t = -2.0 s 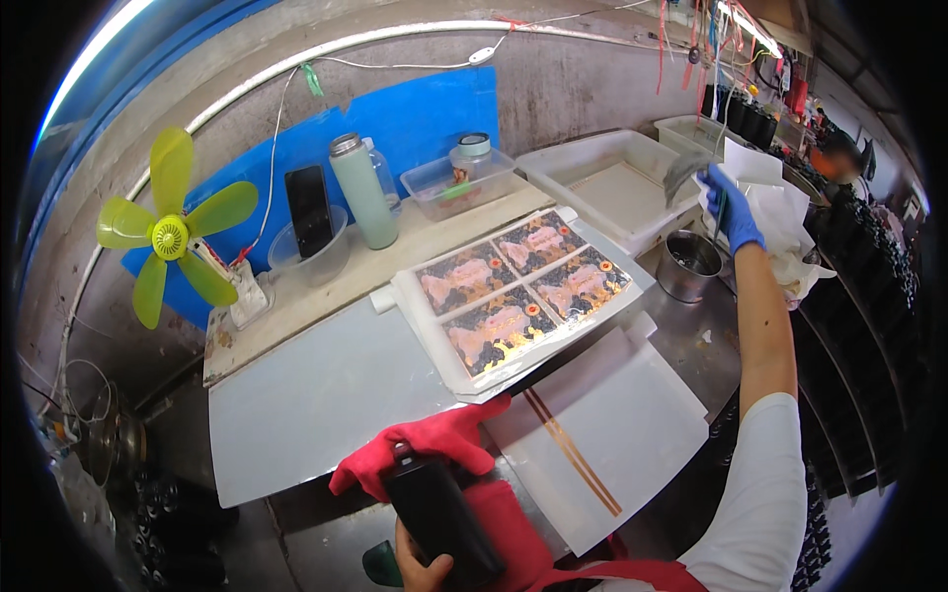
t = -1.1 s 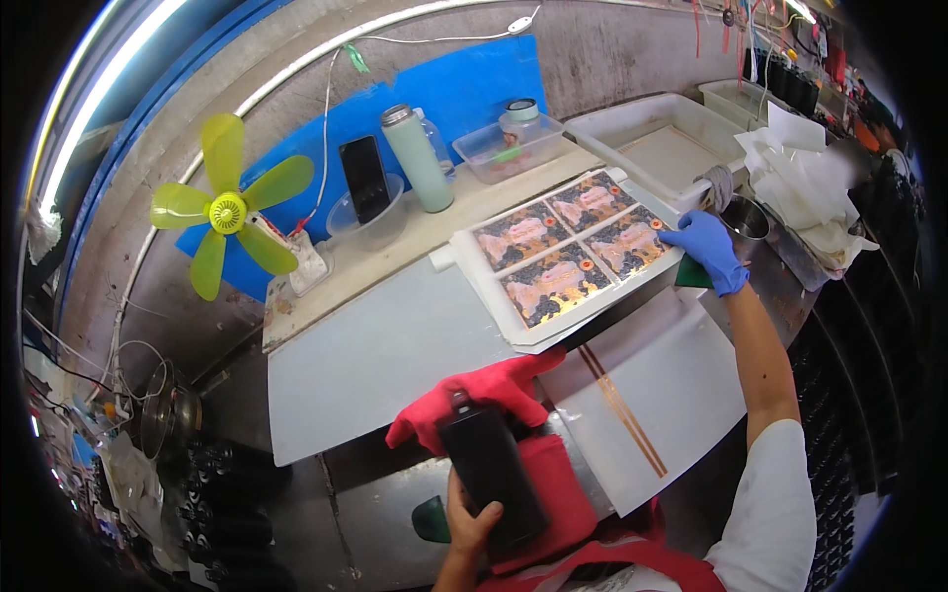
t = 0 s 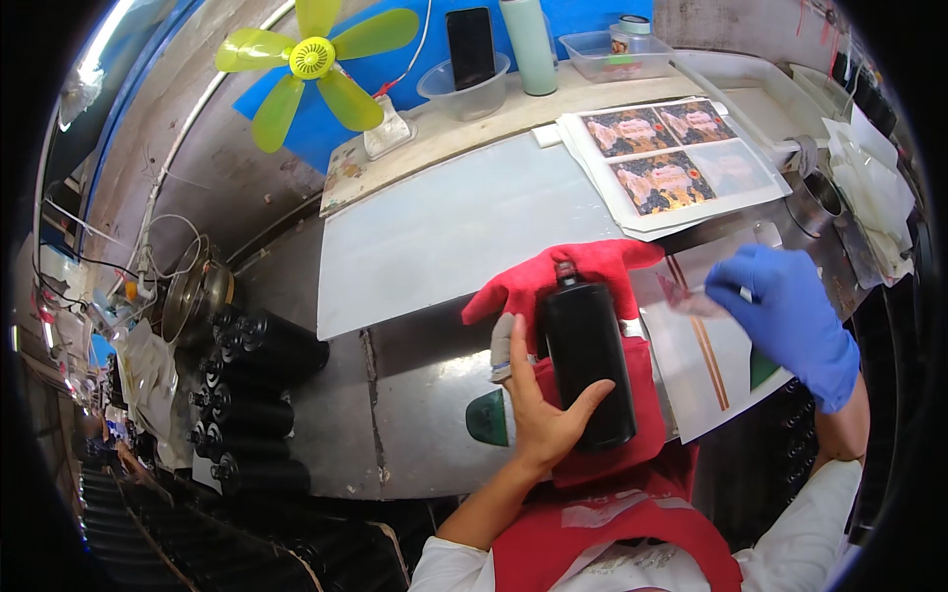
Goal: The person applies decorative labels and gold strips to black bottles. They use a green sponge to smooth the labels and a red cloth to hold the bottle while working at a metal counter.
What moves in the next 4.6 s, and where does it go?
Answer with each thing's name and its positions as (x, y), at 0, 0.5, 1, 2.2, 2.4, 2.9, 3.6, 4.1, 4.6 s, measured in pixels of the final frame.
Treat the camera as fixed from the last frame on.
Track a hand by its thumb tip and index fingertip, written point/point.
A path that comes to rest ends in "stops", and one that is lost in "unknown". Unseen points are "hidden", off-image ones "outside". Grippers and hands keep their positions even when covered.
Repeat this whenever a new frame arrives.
black bottle: (587, 360) (591, 315) (591, 315) (591, 315) (591, 315) (590, 334) (586, 358) (583, 357) (577, 356)
decorative label: (689, 299) (602, 409) (583, 380) (584, 374) (585, 371) (582, 361) stops
green squeegee: (763, 367) (692, 386) (660, 375) (649, 369) (648, 368) (660, 395) (658, 448) stops
left hand: (611, 384)/(526, 321) (521, 398)/(553, 355) (539, 341)/(530, 335) (530, 337)/(527, 334) (534, 330)/(531, 328) (567, 365)/(524, 312) (566, 397)/(536, 340) (591, 413)/(542, 332) (595, 417)/(542, 334)
right hand: (720, 296)/(725, 285) (624, 335)/(619, 326) (612, 323)/(610, 323) (610, 309)/(609, 311) (609, 306)/(608, 308) (620, 331)/(611, 328) (613, 417)/(621, 385) (607, 408)/(616, 379) (607, 408)/(615, 379)

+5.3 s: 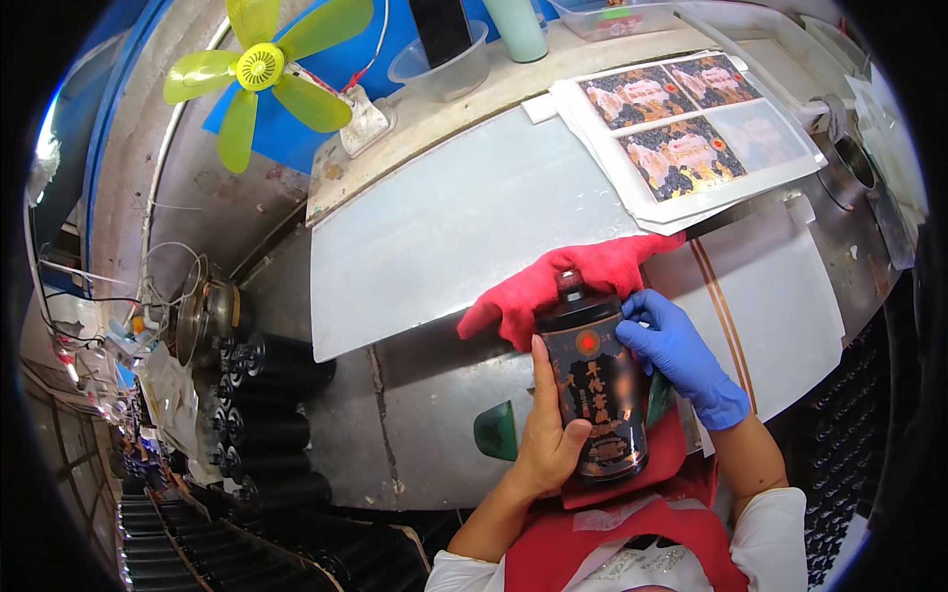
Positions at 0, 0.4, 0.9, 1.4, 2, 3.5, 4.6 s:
green squeegee: (658, 397) (658, 393) (708, 412) (693, 439) (588, 350) (652, 389) (641, 357)
green squeegee: (495, 431) (495, 431) (495, 431) (495, 431) (504, 426) (545, 409) (540, 427)
left hand: (586, 416)/(532, 343) (545, 397)/(518, 328) (556, 404)/(512, 335) (575, 434)/(542, 351) (517, 434)/(482, 411) (541, 391)/(527, 381) (530, 412)/(518, 402)
right hand: (611, 330)/(619, 320) (612, 323)/(620, 321) (653, 347)/(648, 336) (653, 391)/(646, 370) (601, 356)/(587, 340) (654, 378)/(666, 341) (647, 347)/(661, 316)

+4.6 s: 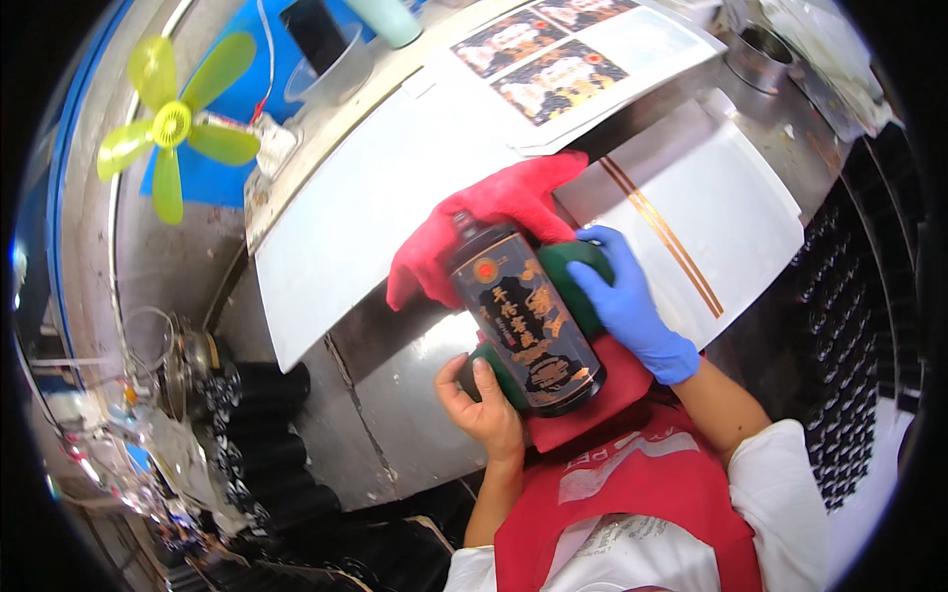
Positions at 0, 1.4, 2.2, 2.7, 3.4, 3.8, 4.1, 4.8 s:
decorative label: (526, 323) (529, 318) (537, 317) (565, 345) (541, 313) (535, 318) stops
green squeegee: (572, 281) (560, 434) (460, 246) (477, 324) (733, 329) (728, 345) (753, 381) (757, 377)
green squeegee: (493, 376) (455, 388) stops
gold strip: (667, 232) (667, 232) (667, 232) (667, 232) (667, 232) (668, 231) (687, 250) (695, 258)
left hand: (477, 363)/(465, 357) (569, 389)/(495, 350) (597, 392)/(510, 382) (576, 393)/(485, 360) (577, 402)/(490, 344) (571, 402)/(484, 343) stops
right hand: (573, 270)/(580, 236) (603, 440)/(575, 447) (480, 239)/(461, 221) (490, 322)/(477, 309) (722, 291)/(752, 294) (720, 299)/(741, 292) (741, 339)/(739, 324) (739, 334)/(735, 317)

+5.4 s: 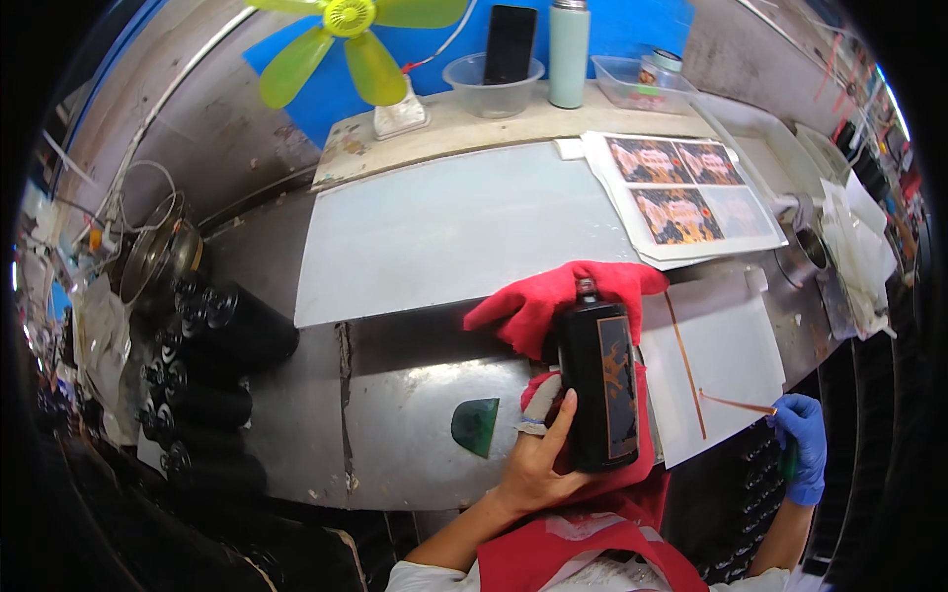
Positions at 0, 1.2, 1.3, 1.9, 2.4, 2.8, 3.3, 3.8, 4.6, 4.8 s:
black bottle: (598, 380) (596, 381) (596, 381) (596, 381) (596, 381) (596, 381) (575, 392) (572, 382) (577, 391) (580, 388)
decorative label: (618, 385) (613, 388) (613, 388) (613, 388) (613, 388) (613, 388) (586, 400) (563, 387) (588, 393) (594, 395)
green squeegee: (788, 459) (755, 343) (754, 342) (750, 338) (742, 338) (735, 339) (710, 343) (695, 349) (671, 360) (669, 361)
gold strip: (738, 404) (657, 270) (656, 269) (653, 258) (648, 261) (653, 271) (666, 277) (652, 275) (616, 288) (610, 293)
left hand: (605, 466)/(572, 390) (552, 323)/(552, 322) (552, 322)/(553, 321) (562, 322)/(555, 324) (558, 322)/(540, 326) (548, 322)/(532, 326) (618, 486)/(593, 409) (624, 473)/(632, 426) (619, 479)/(611, 424) (621, 494)/(600, 425)
right hand: (778, 411)/(775, 416) (723, 299)/(724, 307) (723, 298)/(724, 306) (721, 294)/(722, 302) (716, 296)/(717, 304) (706, 298)/(707, 308) (674, 308)/(675, 314) (654, 315)/(655, 320) (620, 318)/(621, 324) (617, 318)/(617, 323)

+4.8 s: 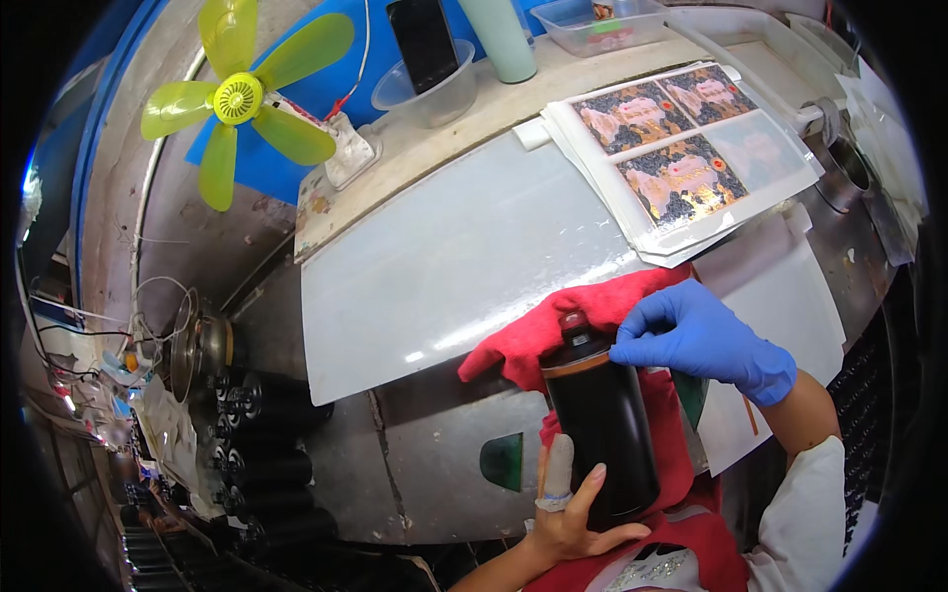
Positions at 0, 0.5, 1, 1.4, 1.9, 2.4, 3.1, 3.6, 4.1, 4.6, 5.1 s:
decorative label: (618, 422) (635, 426) (636, 426) (638, 424) (639, 425) (637, 423) (621, 423) stops
green squeegee: (690, 394) (699, 391) (693, 432) (692, 434) (692, 435) (704, 364) (589, 347) (663, 342) (655, 342) (652, 341) (675, 363)
gold strip: (578, 366) (585, 364) (592, 360) (598, 358) (599, 357) (600, 354) (556, 375) (592, 352) (588, 355) stops
left hand: (649, 529)/(616, 468) (639, 529)/(608, 461) (568, 362)/(488, 310) (574, 356)/(504, 306) (579, 354)/(507, 302) (578, 349)/(501, 301) (680, 496)/(634, 453) (620, 514)/(546, 430) (621, 505)/(580, 458) (617, 498)/(569, 448) (611, 489)/(572, 458)
right hand: (619, 354)/(625, 351) (634, 348)/(639, 349) (633, 394)/(638, 394) (629, 394)/(634, 395) (629, 394)/(633, 396) (713, 333)/(697, 325) (602, 366)/(603, 313) (666, 332)/(674, 294) (657, 337)/(668, 297) (653, 332)/(664, 292) (689, 354)/(689, 319)

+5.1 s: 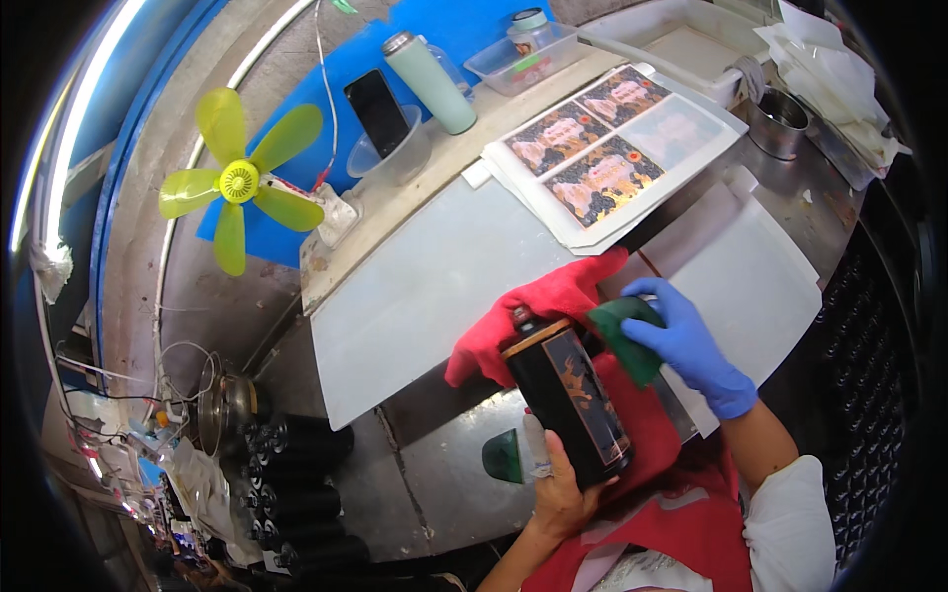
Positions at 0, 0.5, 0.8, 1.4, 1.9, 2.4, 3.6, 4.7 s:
green squeegee: (627, 334) (745, 440) (746, 438) hidden hidden (806, 409) (804, 386) (786, 383)
gold strip: (652, 268) (694, 320) (694, 324) (708, 407) (676, 483) (672, 440) (682, 426) (670, 427)
left hand: (605, 465)/(550, 433) (595, 472)/(537, 429) (589, 470)/(535, 429) (663, 502)/(636, 445) (603, 520)/(597, 507) (567, 491)/(574, 479) (601, 468)/(543, 422) (582, 469)/(531, 426)
right hand: (636, 323)/(632, 295) (745, 388)/(745, 410) (740, 393)/(738, 406) (735, 463)/(740, 456) (757, 435)/(760, 433) (771, 368)/(776, 372) (767, 349)/(772, 356) (749, 354)/(751, 358)

